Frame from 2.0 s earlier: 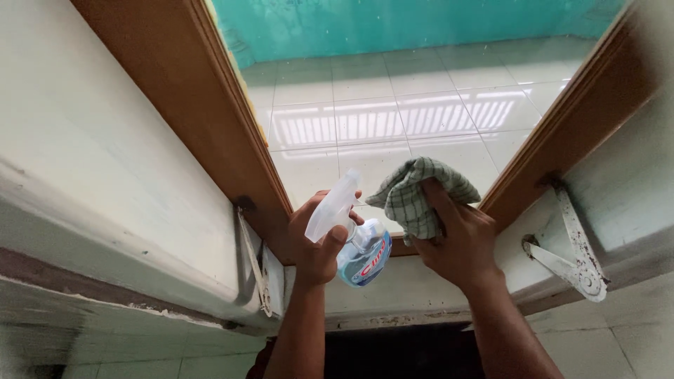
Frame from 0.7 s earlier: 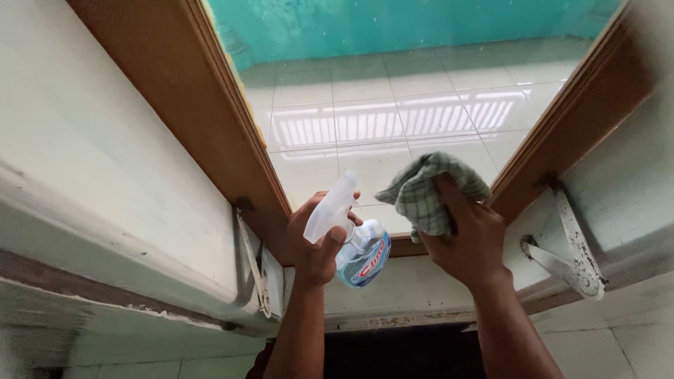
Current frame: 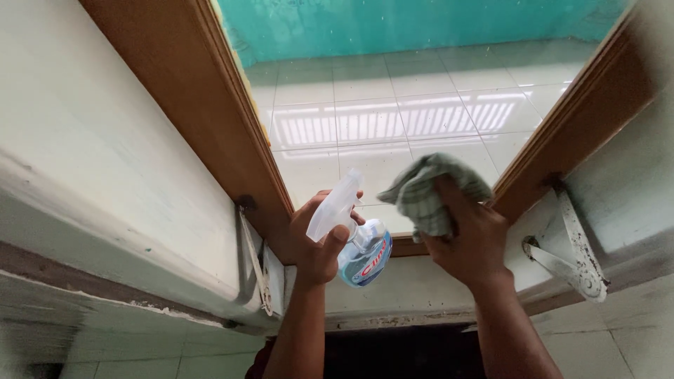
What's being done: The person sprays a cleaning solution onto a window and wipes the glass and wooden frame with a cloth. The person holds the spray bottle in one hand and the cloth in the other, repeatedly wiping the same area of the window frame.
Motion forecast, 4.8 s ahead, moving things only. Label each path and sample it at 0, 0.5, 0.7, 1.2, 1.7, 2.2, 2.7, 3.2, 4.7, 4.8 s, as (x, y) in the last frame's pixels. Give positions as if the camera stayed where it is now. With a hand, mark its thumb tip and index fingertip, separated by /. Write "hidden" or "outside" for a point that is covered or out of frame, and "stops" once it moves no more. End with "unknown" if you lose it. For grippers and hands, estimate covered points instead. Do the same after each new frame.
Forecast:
green checkered cloth: (435, 192) (447, 186) (429, 195) (447, 186) (445, 187) (430, 194) (439, 188) (454, 181) (438, 190) (439, 189)
right hand: (424, 215)/(433, 177) (436, 219)/(453, 172) (425, 219)/(429, 183) (438, 221)/(454, 172) (435, 215)/(449, 171) (424, 219)/(432, 175) (426, 226)/(444, 173) (432, 216)/(473, 165) (428, 212)/(409, 195) (427, 214)/(401, 196)

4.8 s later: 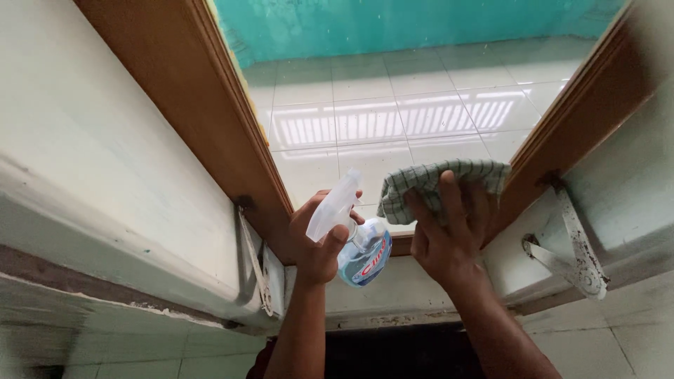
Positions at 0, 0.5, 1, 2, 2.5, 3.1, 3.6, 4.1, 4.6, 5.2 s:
green checkered cloth: (440, 188) (446, 185) (461, 180) (450, 186) (462, 173) (459, 169) (446, 181) (456, 180) (466, 175) (451, 179)
right hand: (428, 213)/(402, 195) (391, 215)/(414, 187) (411, 212)/(435, 178) (402, 223)/(417, 182) (419, 199)/(441, 164) (407, 202)/(431, 161) (398, 222)/(421, 175) (413, 210)/(429, 176) (423, 212)/(442, 168) (405, 222)/(425, 172)

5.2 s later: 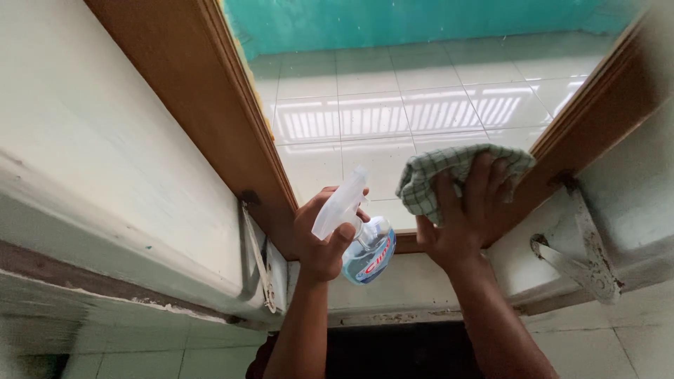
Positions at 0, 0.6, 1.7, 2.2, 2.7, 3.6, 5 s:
green checkered cloth: (460, 178) (461, 179) (464, 175) (462, 179) (475, 165) (469, 169) (452, 178)
right hand: (412, 222)/(433, 171) (408, 223)/(433, 173) (416, 200)/(434, 167) (411, 221)/(433, 173) (433, 197)/(455, 151) (429, 209)/(441, 163) (407, 217)/(422, 170)

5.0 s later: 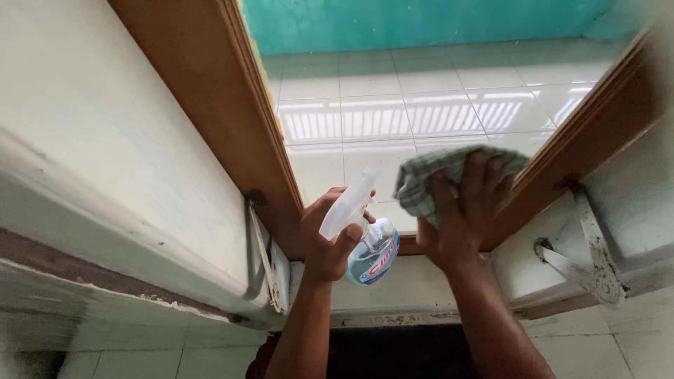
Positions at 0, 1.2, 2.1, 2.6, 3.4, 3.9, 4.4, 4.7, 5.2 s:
green checkered cloth: (457, 178) (454, 176) (486, 167) (466, 176) (465, 186) (456, 185) (456, 188) (474, 182) (465, 185)
right hand: (411, 217)/(428, 170) (430, 210)/(421, 177) (455, 191)/(457, 159) (435, 204)/(436, 171) (417, 224)/(436, 181) (429, 226)/(419, 186) (429, 231)/(416, 190) (439, 225)/(438, 180) (437, 235)/(428, 187)

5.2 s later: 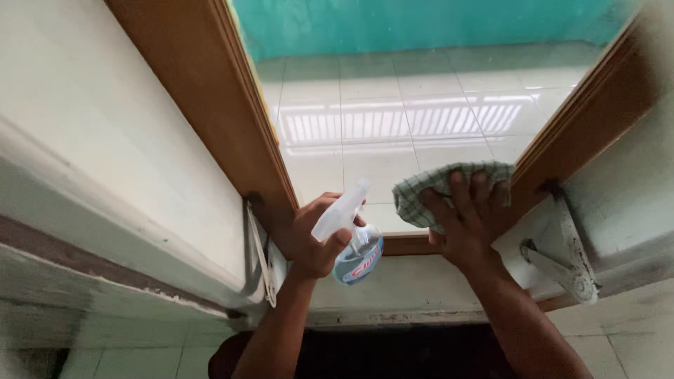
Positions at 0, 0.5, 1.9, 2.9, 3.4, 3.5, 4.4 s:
clear spray bottle with blue label: (353, 235) (349, 235) (347, 257) (349, 247) stops
green checkered cloth: (451, 192) (442, 196) (437, 199) (446, 193) (453, 184) (442, 192) (454, 187)
left hand: (351, 236)/(355, 219) (346, 234)/(354, 218) (337, 243)/(357, 236) (333, 237)/(360, 215) (332, 235)/(364, 223) (331, 233)/(366, 228) (325, 234)/(353, 205)
right hand: (424, 238)/(416, 192) (418, 240)/(411, 199) (423, 229)/(404, 200) (434, 220)/(411, 196) (442, 211)/(418, 182) (433, 213)/(408, 195) (438, 219)/(423, 184)

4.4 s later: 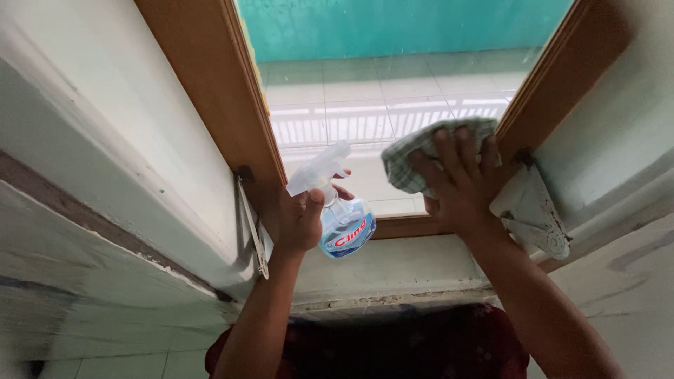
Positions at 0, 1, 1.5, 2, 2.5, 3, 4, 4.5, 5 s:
green checkered cloth: (437, 152) (432, 157) (432, 155) (444, 151) (449, 148) (447, 148) (424, 161) (444, 148) (414, 162)
left hand: (313, 193)/(340, 171) (315, 191)/(342, 175) (318, 192)/(348, 190) (319, 188)/(350, 189) (319, 190)/(347, 187) (318, 191)/(345, 183) (318, 191)/(345, 182) (321, 192)/(349, 190) (320, 193)/(347, 187)
right hand: (424, 185)/(408, 151) (408, 189)/(399, 160) (416, 194)/(407, 156) (421, 187)/(409, 150) (424, 189)/(419, 145) (423, 182)/(416, 144) (411, 194)/(393, 165) (421, 187)/(416, 143) (404, 197)/(385, 167)

